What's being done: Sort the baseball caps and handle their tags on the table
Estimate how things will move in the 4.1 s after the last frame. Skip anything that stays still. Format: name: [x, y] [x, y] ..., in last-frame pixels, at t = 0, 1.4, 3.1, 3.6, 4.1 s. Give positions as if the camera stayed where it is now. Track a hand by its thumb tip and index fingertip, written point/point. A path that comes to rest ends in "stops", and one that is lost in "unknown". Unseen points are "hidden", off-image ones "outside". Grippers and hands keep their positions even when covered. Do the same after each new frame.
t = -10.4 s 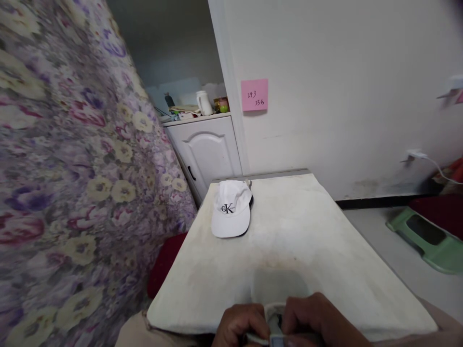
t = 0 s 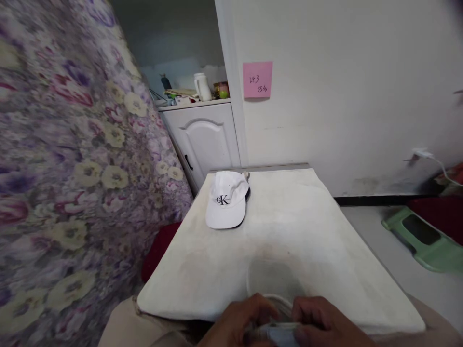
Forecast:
light blue baseball cap: [274, 301] [273, 294] stops
left hand: outside/[273, 326] [271, 330]/[269, 304] unknown
right hand: [291, 334]/[301, 336] [284, 320]/[282, 312] [298, 321]/[299, 317] [300, 328]/[297, 320] [297, 319]/[295, 312]

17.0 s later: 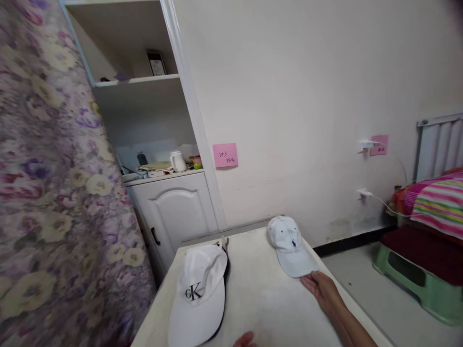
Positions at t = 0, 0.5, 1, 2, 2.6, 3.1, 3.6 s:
right hand: [310, 264]/[307, 264] [304, 284]/[307, 285] [305, 289]/[307, 286] [303, 289]/[305, 287] [300, 285]/[302, 288] stops

